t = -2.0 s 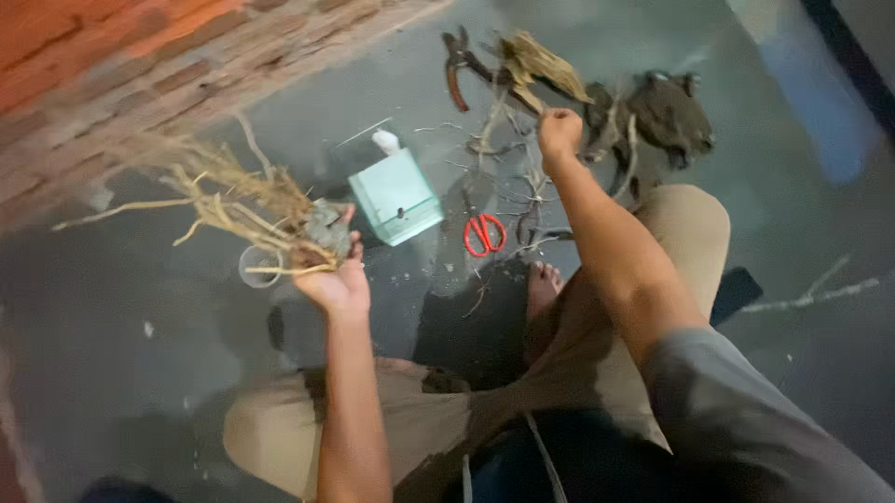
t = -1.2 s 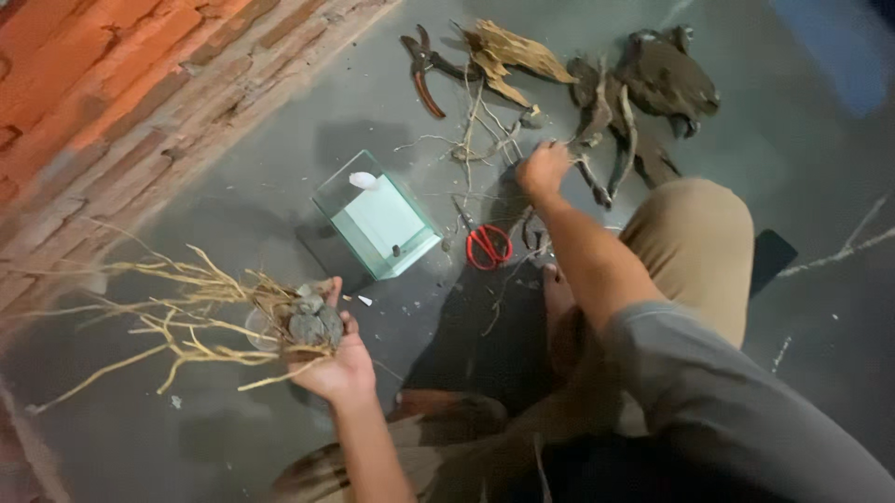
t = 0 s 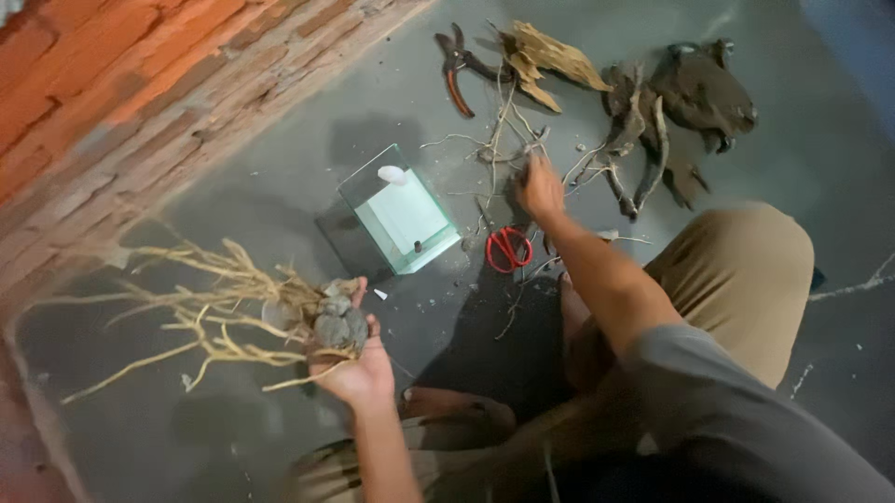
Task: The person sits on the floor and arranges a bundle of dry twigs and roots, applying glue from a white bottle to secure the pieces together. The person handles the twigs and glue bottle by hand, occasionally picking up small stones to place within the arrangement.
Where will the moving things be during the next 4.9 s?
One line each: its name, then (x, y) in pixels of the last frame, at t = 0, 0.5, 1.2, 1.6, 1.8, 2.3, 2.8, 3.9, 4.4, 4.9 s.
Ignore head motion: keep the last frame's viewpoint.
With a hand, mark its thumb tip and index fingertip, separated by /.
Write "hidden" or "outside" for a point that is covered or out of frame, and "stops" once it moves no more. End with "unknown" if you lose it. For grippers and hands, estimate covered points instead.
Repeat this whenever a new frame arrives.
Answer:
twig and root bundle with stone base: (273, 310) (271, 316) (255, 307) (264, 290) (266, 286) (260, 308) (255, 313) (264, 313) (268, 306) (279, 293)
small tan stone: hidden hidden (374, 233) (341, 351) (335, 365) (346, 354) (346, 339) (348, 342) (345, 347) (338, 360)
left hand: (303, 336)/(320, 306) (299, 337)/(314, 313) (293, 329)/(318, 308) (288, 328)/(308, 290) (287, 328)/(286, 300) (275, 347)/(260, 343) (277, 362)/(270, 360) (262, 354)/(256, 331) (277, 340)/(284, 313) (311, 310)/(334, 287)
right hand: (513, 183)/(526, 175) (511, 194)/(520, 183) (369, 249)/(356, 219) (364, 356)/(348, 357) (359, 370)/(337, 360) (368, 360)/(347, 348) (362, 355)/(352, 321) (362, 357)/(352, 331) (356, 358)/(343, 339) (349, 359)/(338, 352)

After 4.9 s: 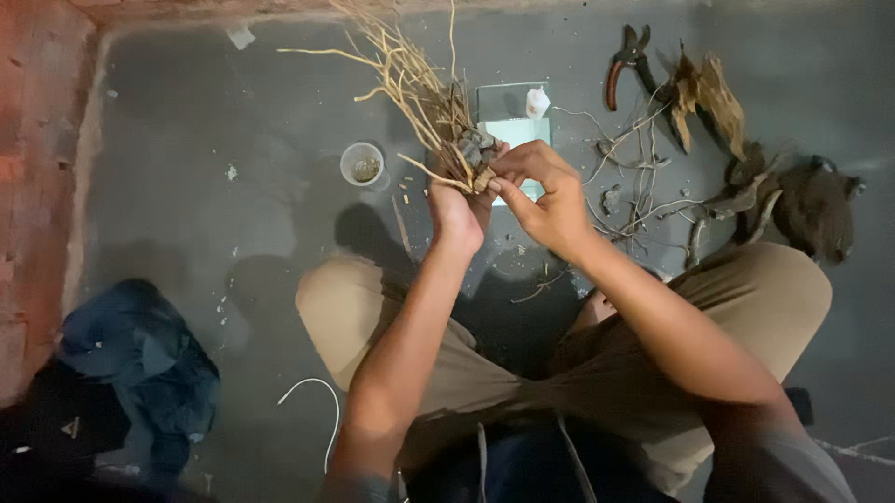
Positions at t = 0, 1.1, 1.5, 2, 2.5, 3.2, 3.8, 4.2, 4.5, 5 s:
left hand: (450, 147)/(478, 143) (440, 154)/(454, 148) (428, 151)/(427, 136) (427, 153)/(413, 143) (450, 147)/(474, 131) (434, 144)/(452, 126) (435, 148)/(457, 130) (430, 148)/(465, 135) (434, 149)/(437, 131) (428, 154)/(411, 138)
right hand: (491, 185)/(491, 171) (502, 181)/(499, 163) (499, 189)/(498, 175) (495, 189)/(498, 174) (487, 208)/(499, 174) (505, 197)/(508, 177) (500, 193)/(499, 169) (502, 200)/(501, 175) (504, 191)/(496, 179) (499, 196)/(491, 172)

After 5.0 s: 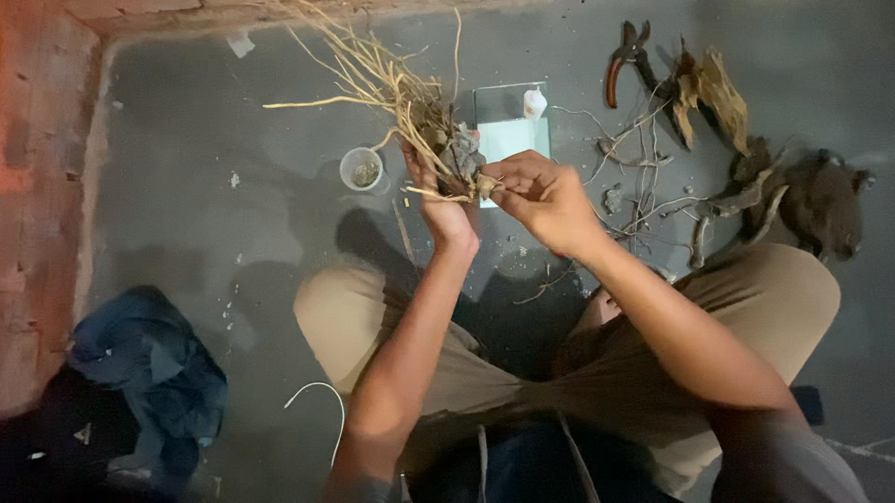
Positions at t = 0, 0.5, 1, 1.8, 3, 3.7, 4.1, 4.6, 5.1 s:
twig and root bundle with stone base: (424, 122) (429, 125) (428, 123) (426, 123) (409, 130) (412, 136) (398, 136) (414, 127) (428, 126)
gray stone: (611, 200) (611, 200) (611, 200) (611, 200) (611, 200) (616, 149) (620, 107) (495, 184) (467, 199)
left hand: (423, 159)/(406, 143) (413, 157)/(399, 141) (429, 159)/(415, 140) (428, 158)/(440, 139) (420, 162)/(444, 149) (423, 160)/(448, 150) (420, 171)/(448, 152) (424, 163)/(447, 148) (420, 158)/(426, 148)
right hand: (493, 200)/(484, 176) (496, 186)/(492, 175) (488, 190)/(486, 185) (486, 197)/(491, 185) (604, 219)/(617, 222) (628, 181)/(616, 189) (640, 112)/(629, 129) (520, 180)/(504, 172) (485, 206)/(484, 193)

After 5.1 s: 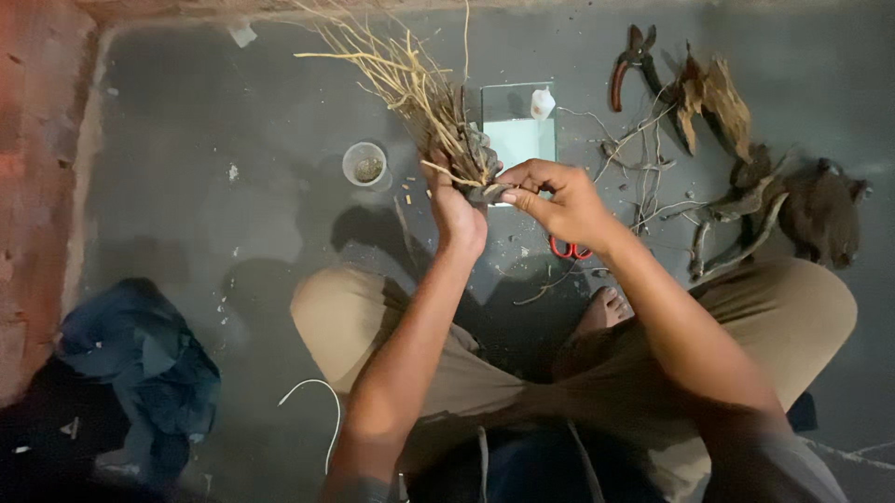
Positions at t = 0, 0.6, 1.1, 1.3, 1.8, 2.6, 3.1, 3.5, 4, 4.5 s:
twig and root bundle with stone base: (442, 120) (417, 117) (403, 120) (407, 123) (414, 123) (410, 122) (412, 113) (400, 123) stops
gray stone: (484, 194) (547, 140) hidden hidden hidden (618, 210) stops
small dark pebble: (519, 179) (519, 179) (519, 179) (519, 179) (519, 179) (511, 163) (506, 152) (465, 190) stops
left hand: (433, 152)/(438, 143) (422, 156)/(434, 147) (410, 161)/(438, 141) (413, 162)/(440, 147) (419, 159)/(449, 146) (414, 159)/(441, 147) (406, 151)/(401, 145) (403, 158)/(383, 165) (406, 167)/(375, 169) (405, 167)/(372, 173)
right hand: (501, 202)/(500, 189) (557, 144)/(554, 134) (635, 167)/(636, 175) (620, 196)/(623, 202) (622, 202)/(628, 191) (511, 191)/(510, 183) (515, 164)/(520, 150) (471, 198)/(476, 183) (471, 197)/(477, 183) (474, 195)/(483, 182)

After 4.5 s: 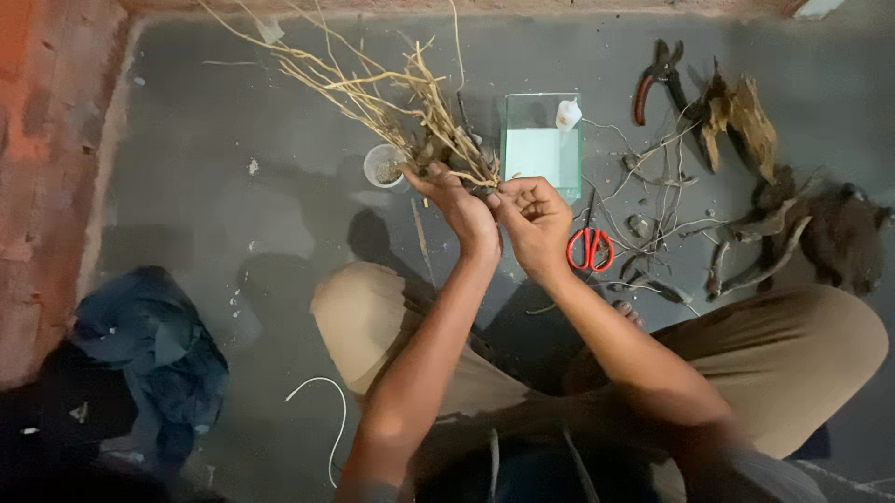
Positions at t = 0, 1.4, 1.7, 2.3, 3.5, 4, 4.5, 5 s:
twig and root bundle with stone base: (434, 126) (436, 125) (438, 124) (449, 122) (449, 119) (438, 120) (437, 112) (469, 100)
small dark pebble: (488, 196) (493, 195) (488, 201) (492, 199) (507, 189) (540, 161) hidden hidden
left hand: (434, 173)/(399, 177) (440, 165)/(411, 158) (451, 154)/(492, 139) (453, 156)/(491, 147) (441, 161)/(390, 157) (437, 152)/(394, 161) (443, 152)/(405, 154) (471, 145)/(435, 134)
right hand: (499, 204)/(509, 191) (497, 204)/(510, 191) (494, 213)/(509, 203) (495, 207)/(511, 191) (506, 196)/(518, 188) (543, 176)/(539, 161) (606, 146)/(610, 140) (568, 129)/(586, 100)

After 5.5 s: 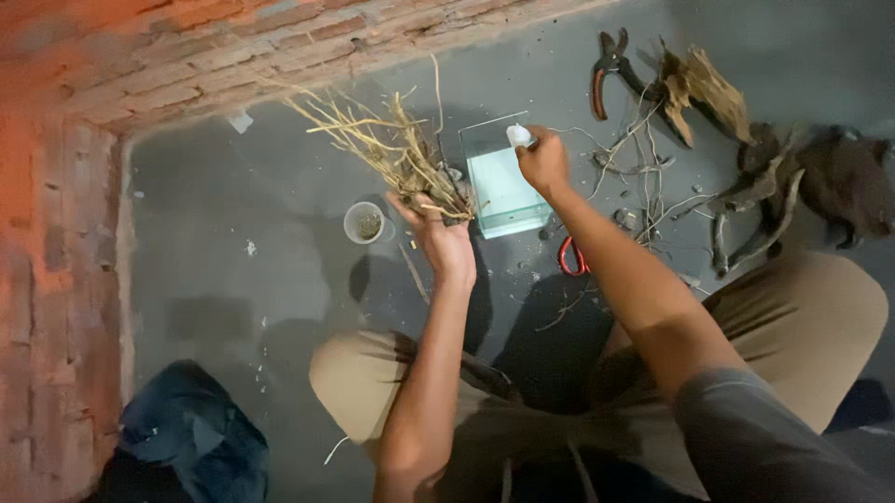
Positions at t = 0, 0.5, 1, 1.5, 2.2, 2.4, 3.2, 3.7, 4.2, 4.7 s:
twig and root bundle with stone base: (406, 168) (407, 169) (398, 166) (385, 176) (380, 178) (383, 174) (451, 169) (481, 166) (508, 149) (517, 141)
white glue bottle: (519, 137) (517, 136) (517, 134) (517, 134) (517, 134) (517, 134) (517, 134) (541, 123) (595, 119) (596, 127)
left hand: (416, 204)/(388, 203) (415, 201)/(381, 201) (409, 208)/(380, 208) (388, 208)/(366, 210) (384, 212)/(362, 214) (390, 208)/(363, 206) (461, 189)/(421, 190) (493, 171)/(442, 167) (519, 149)/(467, 137) (525, 146)/(471, 132)
right hand: (516, 149)/(517, 132) (516, 153)/(523, 133) (553, 145)/(548, 145) (580, 199)/(574, 202) (475, 203)/(479, 204) (476, 202)/(484, 206) (521, 160)/(538, 144) (532, 139)/(548, 131) (585, 128)/(603, 122) (585, 134)/(603, 134)

